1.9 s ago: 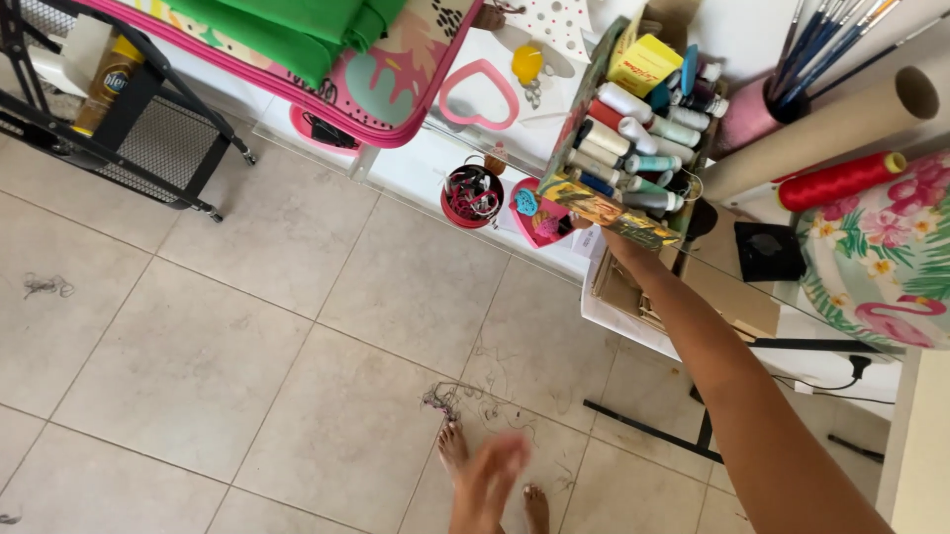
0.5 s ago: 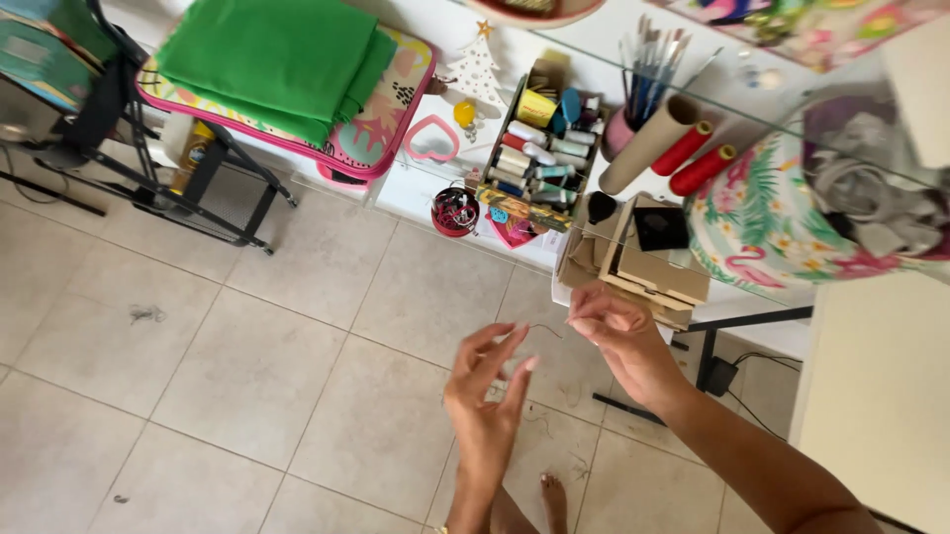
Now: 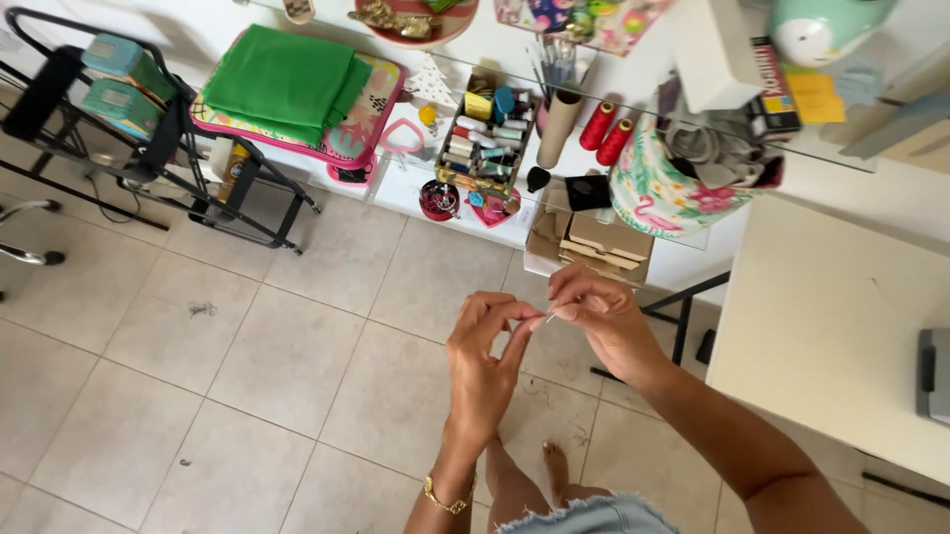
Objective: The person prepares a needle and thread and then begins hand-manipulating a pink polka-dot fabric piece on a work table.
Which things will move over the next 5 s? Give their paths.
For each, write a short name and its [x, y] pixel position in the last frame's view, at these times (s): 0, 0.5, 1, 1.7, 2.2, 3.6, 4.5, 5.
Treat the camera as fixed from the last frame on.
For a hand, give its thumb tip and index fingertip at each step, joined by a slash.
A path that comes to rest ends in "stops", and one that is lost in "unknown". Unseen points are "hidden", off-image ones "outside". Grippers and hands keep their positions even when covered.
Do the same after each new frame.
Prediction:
sewing needle: [546, 317] [695, 389] [645, 317] [597, 299] [609, 290] [615, 306] [701, 370] hidden
dark thread scrap: [531, 322] [581, 325] [634, 327] [581, 297] [562, 292] [595, 306] hidden hidden
left hand: [541, 318]/[538, 315] [431, 339]/[431, 344] [654, 339]/[648, 325] [583, 302]/[585, 278] [549, 269]/[551, 271] [596, 304]/[596, 299] [515, 413]/[520, 406] [433, 286]/[435, 261]
right hand: [555, 311]/[553, 306] [717, 385]/[706, 377] [657, 307]/[654, 305] [608, 288]/[608, 287] [624, 286]/[620, 288] [641, 293]/[638, 293] [718, 373]/[720, 366] [824, 395]/[824, 402]

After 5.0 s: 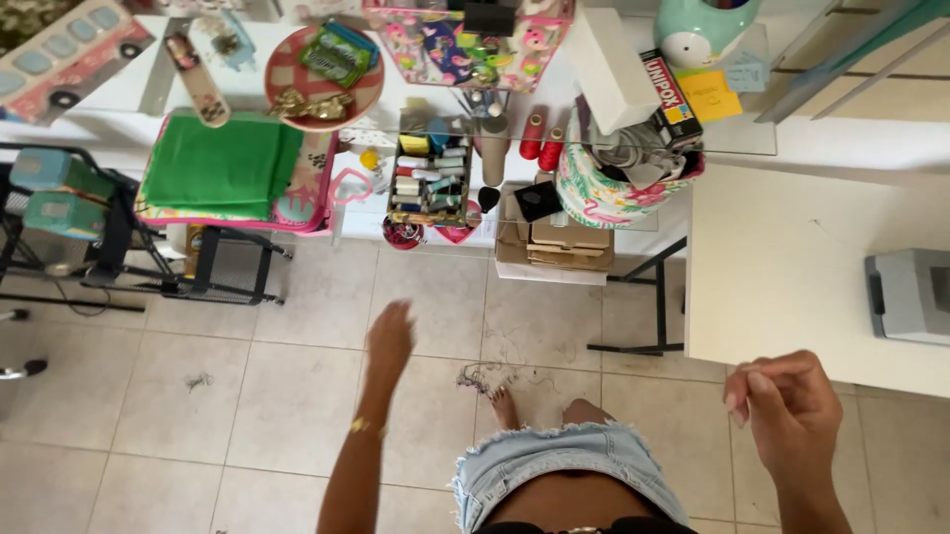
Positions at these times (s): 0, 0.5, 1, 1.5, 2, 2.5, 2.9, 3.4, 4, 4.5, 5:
red thread spool: [551, 151] [588, 195] [625, 239] outside outside outside outside outside outside outside outside
left hand: [410, 322]/[406, 298] [549, 150]/[558, 120] [602, 260]/[592, 230] outside outside outside outside outside outside outside outside
right hand: [754, 374]/[753, 382] [888, 380]/[885, 381] [794, 313]/[790, 316] outside outside outside outside outside outside outside outside

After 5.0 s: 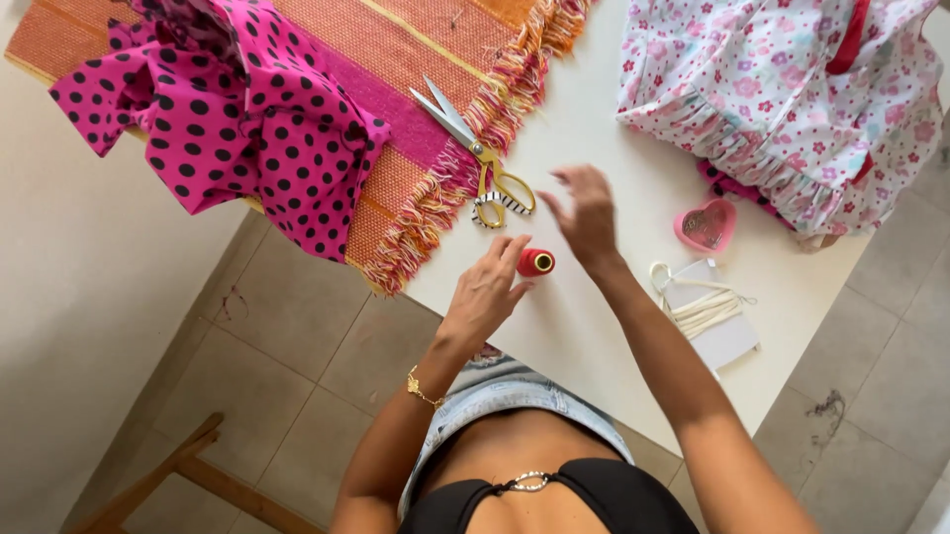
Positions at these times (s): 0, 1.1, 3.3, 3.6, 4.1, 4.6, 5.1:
gold-handled scissors: [482, 156] [629, 161] [437, 155] stops
sewing needle: hidden [586, 227] [586, 227] hidden hidden hidden [556, 429]
length of red thread: hidden hidden hidden hidden [415, 318] [475, 370] [522, 419]
left hand: [529, 286]/[529, 239] [540, 245]/[539, 247] outside [392, 412]/[391, 404] [407, 321]/[404, 315] [467, 378]/[462, 369] [515, 422]/[511, 408]
right hand: [534, 190]/[551, 171] [650, 235]/[620, 163] [599, 237]/[581, 217] [579, 286]/[576, 262] [562, 396]/[558, 382] [543, 443]/[545, 424] [552, 436]/[557, 428]

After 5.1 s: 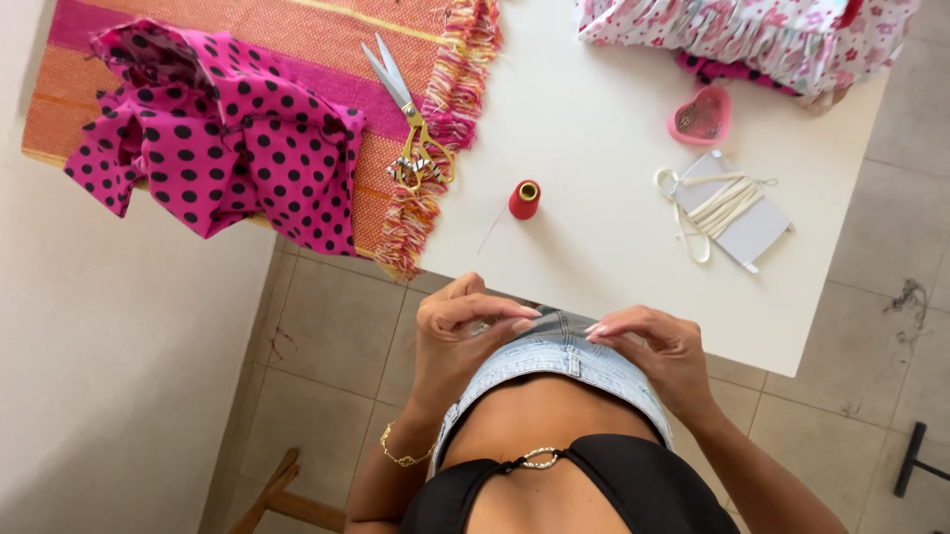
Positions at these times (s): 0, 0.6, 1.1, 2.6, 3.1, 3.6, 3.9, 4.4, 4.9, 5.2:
sewing needle: [585, 332] [604, 309] [597, 310] [595, 307] [595, 308] [598, 307] [600, 304] [592, 216] hidden hidden
length of red thread: [540, 317] [594, 309] [592, 309] [589, 306] [588, 308] [590, 308] [593, 305] [445, 281] [306, 258] [225, 245]
left hand: [535, 323]/[527, 309] [599, 316]/[591, 301] [597, 309]/[591, 299] [592, 306]/[585, 299] [593, 305]/[585, 301] [594, 307]/[586, 302] [603, 309]/[595, 301] unknown
right hand: [585, 345]/[588, 335] [605, 312]/[614, 302] [606, 317]/[616, 309] [599, 315]/[610, 307] [600, 318]/[612, 308] [602, 319]/[614, 309] [610, 311]/[619, 302] [595, 221]/[598, 218] [427, 194]/[427, 153] [433, 177]/[438, 117]

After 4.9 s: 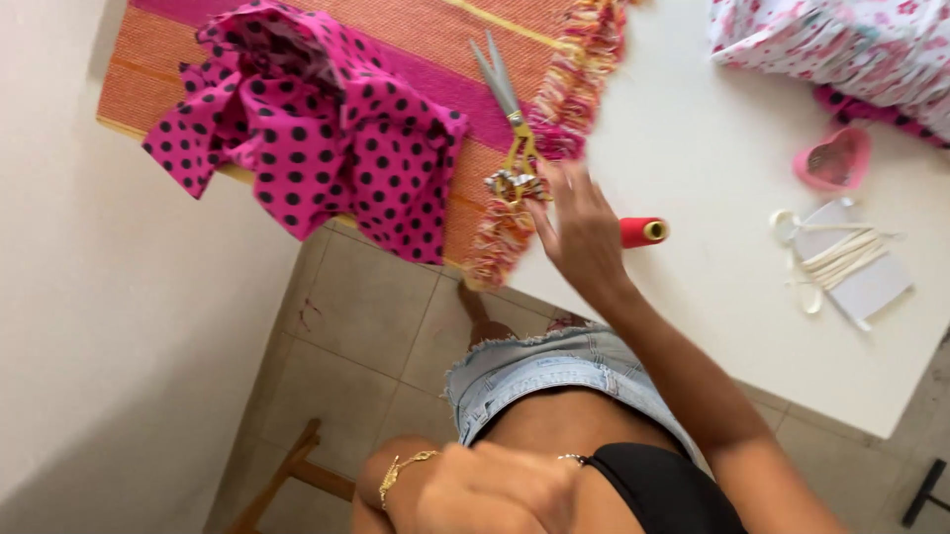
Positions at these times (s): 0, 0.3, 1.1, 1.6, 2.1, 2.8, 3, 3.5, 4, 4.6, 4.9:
gold-handled scissors: [518, 128] [526, 126] [522, 226] [491, 267] [524, 186] [513, 148] stops
sewing needle: hidden hidden [702, 249] [702, 249] [702, 249] [702, 249] hidden hidden hidden [766, 363] [759, 413]
length of red thread: [480, 306] [392, 282] [415, 201] [463, 175] [443, 188] [446, 250] [500, 280] [616, 327] [698, 355] [778, 394] [776, 422]
left hand: outside [388, 287]/[385, 286] [411, 203]/[408, 203] [458, 179]/[456, 176] [438, 190]/[433, 189] [440, 250]/[438, 250] [492, 279]/[489, 278] [609, 329]/[606, 331] [691, 352]/[689, 354] [773, 388]/[767, 387] [784, 421]/[774, 421]
right hand: [541, 212]/[553, 171] [531, 186]/[547, 123] [482, 283]/[490, 255] [468, 319]/[476, 292] [499, 236]/[526, 207] [626, 282]/[631, 260] [639, 258]/[716, 246] [637, 344]/[644, 326] [656, 352]/[662, 343] [757, 359]/[772, 358] [739, 407]/[768, 394]

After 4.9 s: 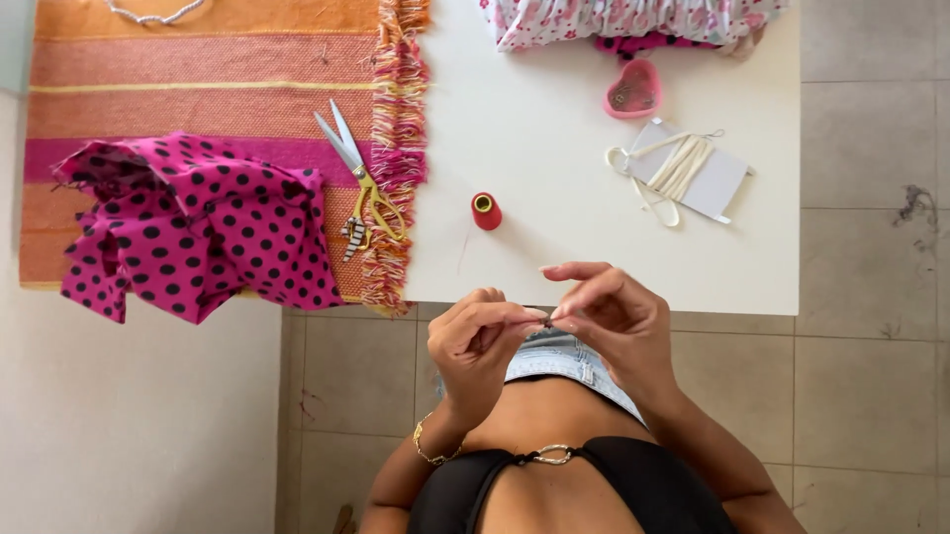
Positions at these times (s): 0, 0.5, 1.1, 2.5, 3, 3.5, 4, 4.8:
sewing needle: [548, 317] [532, 336] [537, 358] [536, 360] [536, 362] [537, 363] stops
length of red thread: [540, 317] [524, 345] [528, 366] [519, 374] [518, 375] [518, 377] stops
left hand: [546, 314]/[537, 317] [534, 347]/[523, 342] [535, 365]/[528, 356] [528, 381]/[518, 371] [526, 381]/[517, 371] [524, 384]/[516, 375] stops
right hand: [555, 322]/[572, 301] [539, 339]/[545, 332] [543, 368]/[549, 361] [534, 375]/[540, 373] [531, 376]/[538, 374] [530, 377]/[537, 375] [528, 380]/[535, 377] [534, 384]/[539, 382]

